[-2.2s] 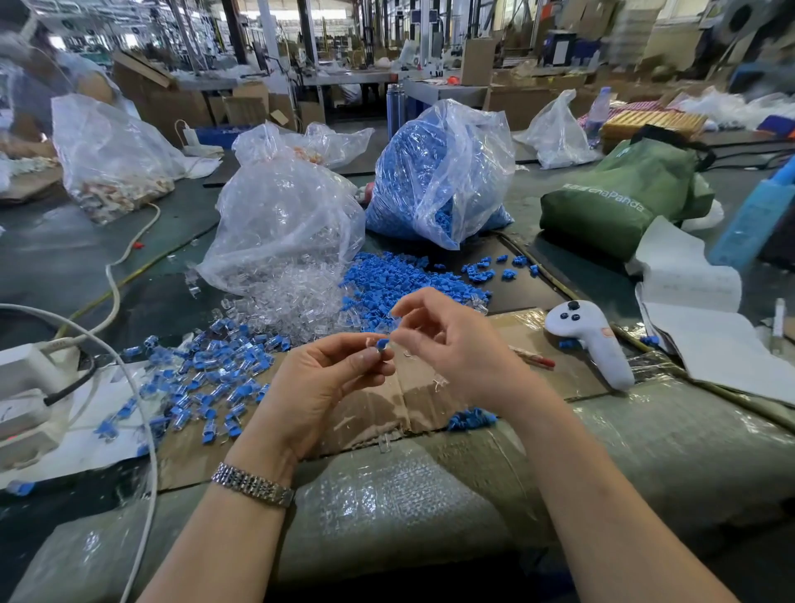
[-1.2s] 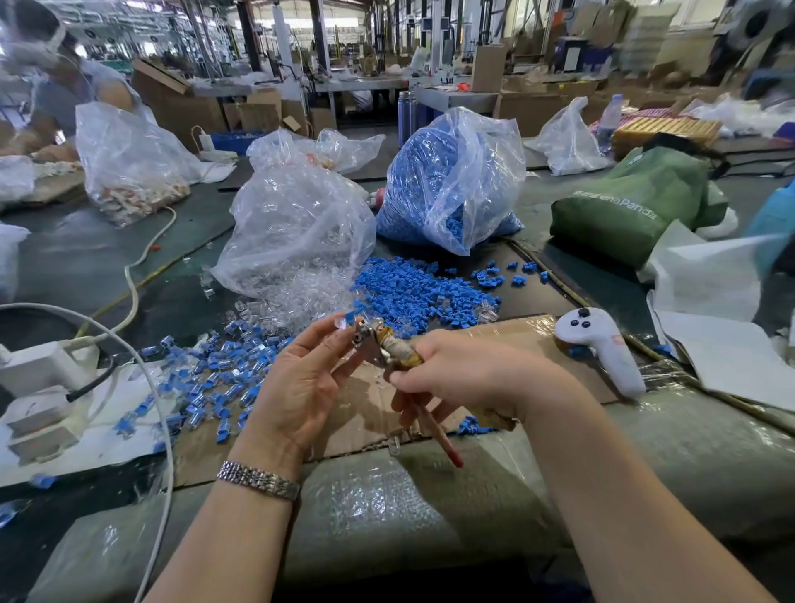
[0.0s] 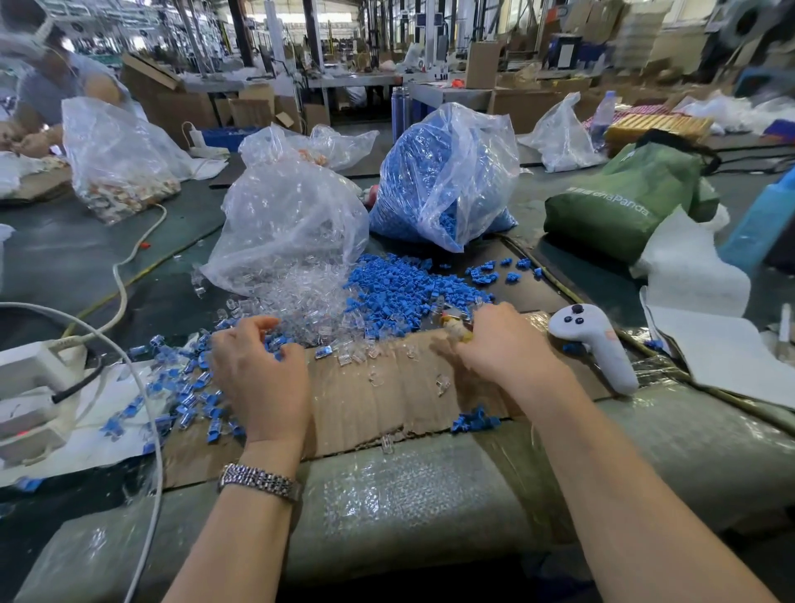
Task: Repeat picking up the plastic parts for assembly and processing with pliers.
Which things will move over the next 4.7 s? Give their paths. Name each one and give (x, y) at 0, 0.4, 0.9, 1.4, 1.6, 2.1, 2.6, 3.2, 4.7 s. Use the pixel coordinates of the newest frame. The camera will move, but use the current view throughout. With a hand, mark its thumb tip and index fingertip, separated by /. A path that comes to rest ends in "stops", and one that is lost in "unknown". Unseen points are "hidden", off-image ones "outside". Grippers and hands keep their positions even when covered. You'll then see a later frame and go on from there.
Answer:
pliers with red and taped handles: (460, 331) (457, 343) (514, 408) (514, 408) (514, 408) (514, 408) (514, 408) (462, 341) (401, 342)
small clear plastic housing: hidden hidden hidden (410, 356) (399, 352) (386, 342) (381, 348) (369, 333) (339, 320)
small blue plastic insert: hidden hidden hidden hidden (412, 333) (394, 341) (388, 346) (374, 330) (344, 318)
left hand: (283, 348)/(274, 326) (359, 356)/(364, 352) (438, 389)/(447, 356) (403, 373)/(410, 359) (384, 358)/(392, 350) (390, 361)/(393, 339) (383, 361)/(390, 345) (367, 342)/(369, 328) (346, 331)/(342, 319)
right hand: (448, 339)/(478, 342) (451, 362)/(466, 332) (453, 428)/(446, 421) (432, 358)/(433, 360) (420, 332)/(419, 334) (396, 339)/(397, 340) (391, 347)/(390, 346) (468, 356)/(485, 348) (376, 358)/(401, 380)

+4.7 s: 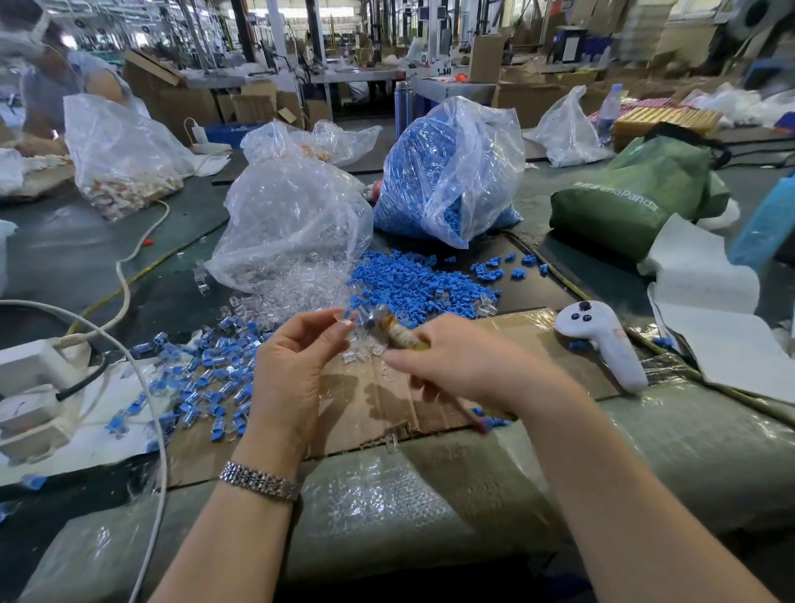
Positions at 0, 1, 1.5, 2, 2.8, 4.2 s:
pliers with red and taped handles: (406, 341) (512, 340) (512, 340) (512, 340) (512, 340) (459, 290)
left hand: (350, 329)/(346, 317) (359, 347)/(354, 339) (353, 349)/(348, 330) (355, 343)/(349, 317) (367, 345)/(371, 325) (356, 340)/(359, 322)
right hand: (381, 356)/(406, 379) (424, 312)/(414, 313) (410, 316)/(411, 320) (419, 322)/(412, 326) (383, 324)/(381, 319) (455, 310)/(466, 330)

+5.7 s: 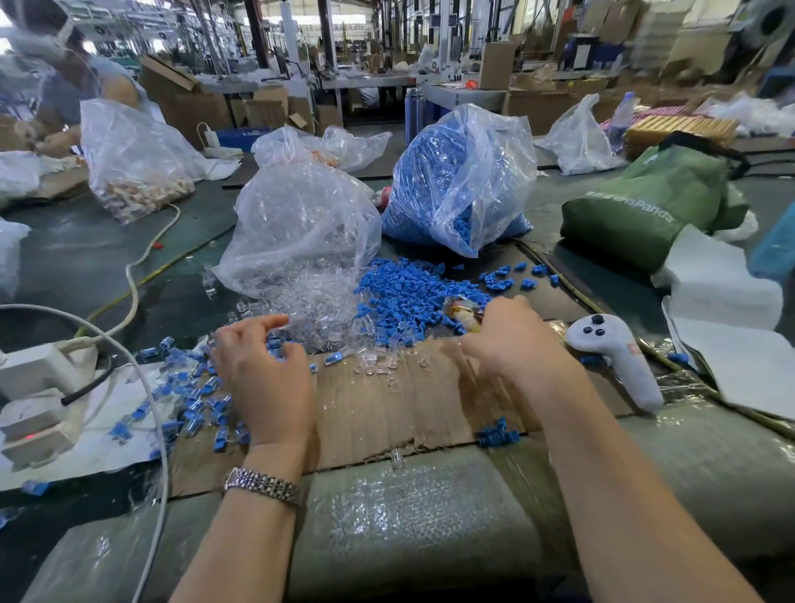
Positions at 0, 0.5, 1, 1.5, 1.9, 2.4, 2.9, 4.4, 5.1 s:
pliers with red and taped handles: (470, 320) (524, 356) (524, 356) (524, 356) (524, 356) (524, 356) (524, 356) (401, 363) (413, 354)
small clear plastic housing: hidden hidden (358, 355) (367, 342) (371, 343) (380, 354) (379, 352) (360, 331) (341, 325)
small blue plastic insert: hidden hidden hidden (390, 330) (375, 341) (385, 351) (386, 352) (364, 329) (341, 322)
left hand: (286, 346)/(287, 322) (365, 362)/(372, 357) (360, 358)/(360, 349) (353, 338)/(363, 334) (366, 355)/(368, 340) (379, 367)/(384, 351) (383, 366)/(390, 352) (361, 346)/(364, 334) (343, 335)/(340, 328)
right hand: (451, 337)/(483, 336) (430, 324)/(424, 318) (426, 324)/(418, 322) (394, 328)/(385, 324) (381, 339)/(377, 332) (391, 349)/(393, 343) (391, 355)/(394, 341) (388, 382)/(401, 401) (391, 368)/(413, 393)

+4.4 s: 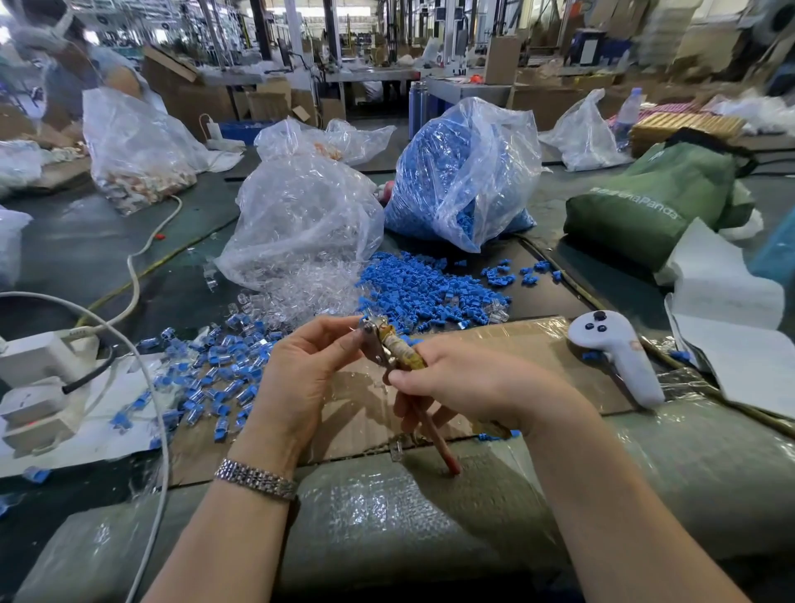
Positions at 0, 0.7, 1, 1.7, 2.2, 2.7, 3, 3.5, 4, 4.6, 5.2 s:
pliers with red and taped handles: (402, 356) (415, 346) (480, 323) (517, 347) (517, 347) (517, 347) (517, 347) (517, 347) (517, 347) (517, 347) (470, 325)
small clear plastic housing: (361, 324) (343, 318) (338, 349) hidden hidden hidden hidden hidden hidden hidden hidden
small blue plastic insert: (365, 322) (343, 315) (332, 352) hidden hidden hidden hidden hidden hidden hidden hidden
small clear plastic housing: hidden hidden hidden hidden (385, 356) (372, 341) (376, 336) (374, 340) (376, 337) (375, 340) (369, 332)
small blue plastic insert: hidden hidden hidden hidden hidden hidden (395, 319) (379, 334) stops
left hand: (362, 339)/(366, 327) (344, 328)/(341, 321) (282, 344)/(276, 320) (384, 355)/(386, 339) (389, 356)/(380, 347) (364, 344)/(369, 333) (369, 346)/(373, 327) (382, 351)/(366, 341) (373, 343)/(380, 333) stops
right hand: (389, 376)/(402, 395) (392, 362)/(414, 386) (476, 341)/(497, 343) (418, 329)/(412, 339) (420, 334)/(407, 335) (399, 316)/(404, 317) (392, 318)/(398, 312) (385, 330)/(381, 327) (387, 332)/(380, 325) (386, 339)/(382, 334) (454, 335)/(492, 311)

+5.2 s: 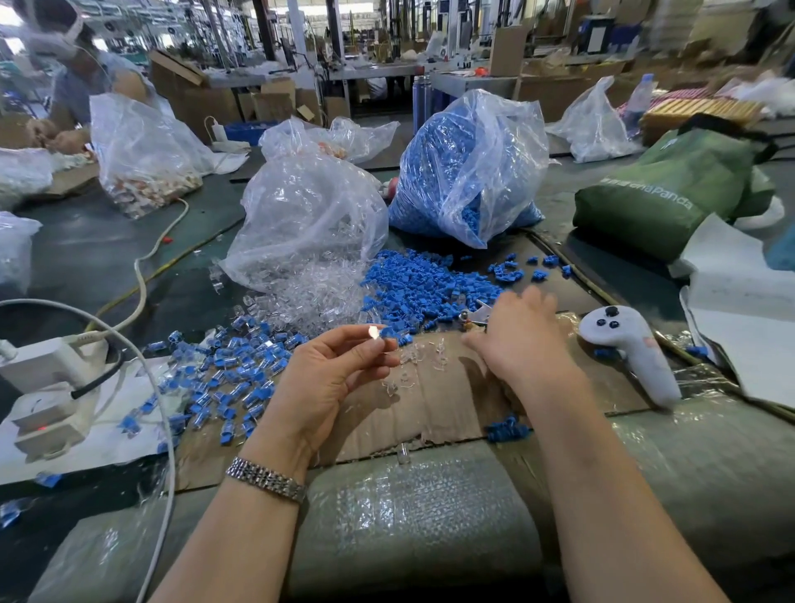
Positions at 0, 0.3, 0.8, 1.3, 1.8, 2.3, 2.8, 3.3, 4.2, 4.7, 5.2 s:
pliers with red and taped handles: (477, 323) (481, 327) (413, 346) (408, 353) (410, 344) (489, 323) (521, 338) stops
small clear plastic housing: (374, 332) (367, 327) (361, 318) (371, 325) (353, 325) (352, 336) (352, 346) hidden hidden hidden hidden
small blue plastic insert: (383, 333) (376, 326) (359, 311) (372, 321) (350, 321) (348, 335) (346, 348) hidden hidden hidden hidden
small blue plastic insert: hidden hidden hidden hidden hidden hidden hidden hidden (388, 315) (374, 324) (377, 332)
left hand: (378, 347)/(385, 335) (370, 339)/(376, 328) (357, 329)/(357, 312) (372, 337)/(373, 326) (356, 331)/(355, 323) (328, 337)/(329, 325) (336, 347)/(346, 345) (374, 352)/(378, 345) (364, 336)/(366, 321) (357, 338)/(359, 326) (370, 344)/(374, 328)
right hand: (462, 333)/(500, 308) (487, 339)/(504, 341) (411, 373)/(411, 383) (394, 370)/(409, 391) (392, 360)/(412, 390) (480, 337)/(509, 328) (408, 327)/(412, 325) (402, 327)/(408, 328) (393, 317)/(388, 314) (385, 325)/(381, 319) (385, 330)/(378, 327)

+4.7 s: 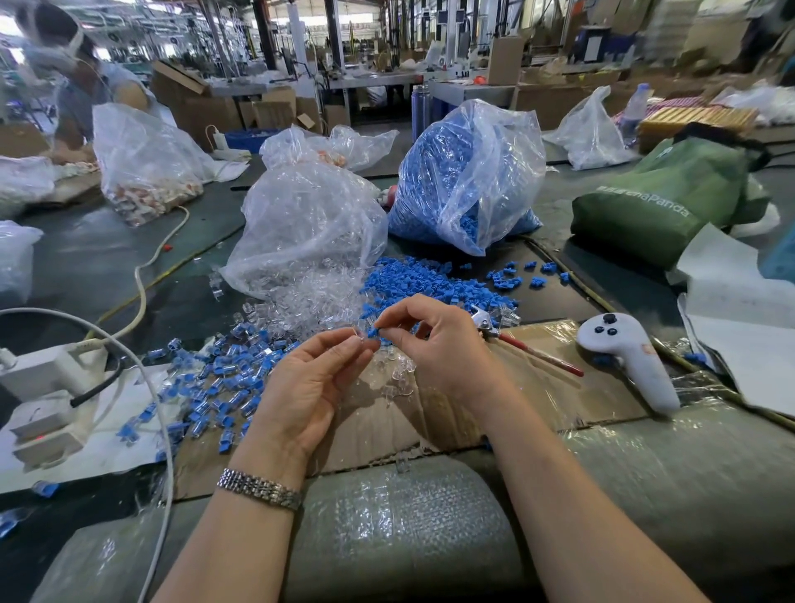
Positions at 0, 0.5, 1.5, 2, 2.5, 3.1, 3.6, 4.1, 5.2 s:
pliers with red and taped handles: (518, 346) (518, 346) (477, 337) (459, 321) (397, 361) (403, 371) (424, 325) (542, 356) (542, 356)
small clear plastic housing: (363, 332) (369, 339) (373, 338) (361, 330) (358, 329) (366, 341) (317, 329) hidden hidden
small blue plastic insert: (371, 332) (375, 341) (377, 335) (362, 325) (358, 323) (371, 338) (320, 325) hidden hidden
left hand: (355, 346)/(357, 334) (368, 353)/(372, 336) (369, 352)/(376, 333) (355, 342)/(364, 323) (355, 341)/(357, 320) (371, 352)/(373, 336) (322, 336)/(320, 328) (375, 360)/(377, 364) (371, 354)/(375, 338)
right hand: (382, 333)/(379, 327) (383, 338)/(376, 335) (468, 357)/(509, 336) (438, 340)/(452, 355) (390, 385)/(395, 400) (383, 379)/(397, 411) (406, 347)/(427, 365) (456, 323)/(471, 306) (403, 327)/(399, 319)

